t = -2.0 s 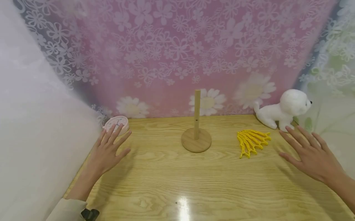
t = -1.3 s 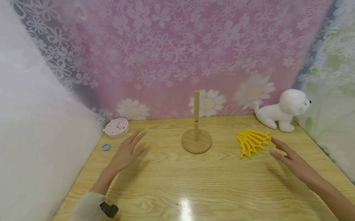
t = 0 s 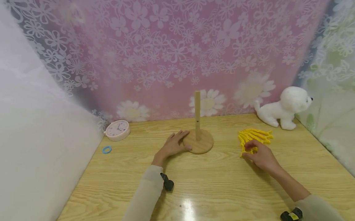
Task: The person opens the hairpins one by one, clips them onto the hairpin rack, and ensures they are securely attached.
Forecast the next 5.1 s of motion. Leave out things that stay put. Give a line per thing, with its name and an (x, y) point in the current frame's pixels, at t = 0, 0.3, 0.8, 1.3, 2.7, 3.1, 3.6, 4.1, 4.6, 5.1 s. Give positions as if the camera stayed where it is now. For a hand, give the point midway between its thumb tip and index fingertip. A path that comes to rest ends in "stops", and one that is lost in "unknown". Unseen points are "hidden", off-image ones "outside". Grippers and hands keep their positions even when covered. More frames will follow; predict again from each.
yellow hair clip: (243, 145) (240, 145) (229, 152) (231, 154) (218, 137) (212, 136) (203, 138) (201, 139) stops
right hand: (246, 151) (241, 148) (236, 156) (242, 156) (230, 138) (223, 136) (214, 138) (212, 138) stops

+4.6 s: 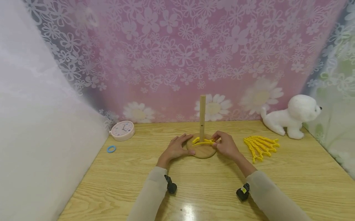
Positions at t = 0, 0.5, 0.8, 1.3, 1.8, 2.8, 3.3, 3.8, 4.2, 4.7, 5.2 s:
yellow hair clip: (252, 150) (252, 150) (252, 150) (252, 150) (252, 150) (243, 151) (243, 150) (244, 149) (240, 141) (229, 137) (218, 135)
right hand: (216, 142) (215, 140) (218, 140) (240, 142) (257, 151) (251, 155) (251, 155) (251, 150) (248, 142) (239, 139) (227, 136)

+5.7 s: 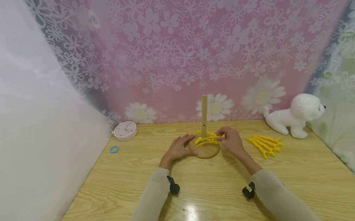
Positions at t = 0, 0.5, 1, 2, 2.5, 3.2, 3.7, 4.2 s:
yellow hair clip: (259, 147) (259, 147) (259, 147) (259, 147) (259, 147) (259, 147) (258, 147) (250, 150)
right hand: (220, 136) (218, 138) (217, 138) (220, 138) (243, 139) (269, 150) (264, 152) (259, 153)

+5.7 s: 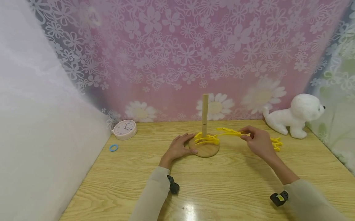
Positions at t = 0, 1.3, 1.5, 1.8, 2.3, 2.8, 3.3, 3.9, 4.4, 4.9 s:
yellow hair clip: (233, 132) (207, 131) (207, 131) stops
yellow hair clip: (263, 144) (263, 144) (263, 144) (263, 144) (263, 144) (263, 144) (263, 144) (263, 144) (259, 145) (255, 147)
right hand: (243, 134) (218, 130) (218, 130) (218, 132) (217, 132) (223, 134) (249, 137) (271, 145) (270, 148) (265, 151)

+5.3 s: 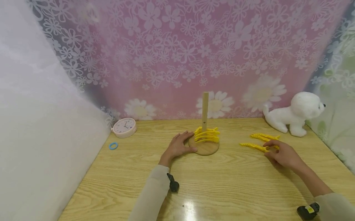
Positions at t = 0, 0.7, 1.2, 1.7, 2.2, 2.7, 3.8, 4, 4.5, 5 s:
yellow hair clip: (256, 147) (254, 137) (244, 127) (237, 123) (236, 119) (227, 123) (209, 125) (207, 126) stops
right hand: (266, 149) (263, 139) (254, 129) (246, 123) (239, 123) (236, 126) (218, 126) (218, 126) stops

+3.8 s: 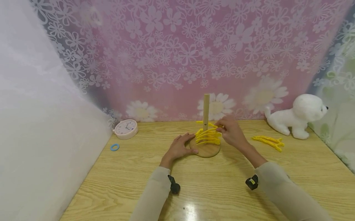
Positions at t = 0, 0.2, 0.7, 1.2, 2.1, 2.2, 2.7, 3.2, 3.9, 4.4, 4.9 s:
yellow hair clip: (268, 142) (268, 142) (268, 142) (268, 142) (268, 142) (268, 142) (268, 142) (268, 142) (262, 143) stops
right hand: (219, 128) (219, 128) (217, 128) (216, 129) (240, 130) (246, 132) (273, 140) (282, 144) (272, 149) (267, 149) (270, 146)

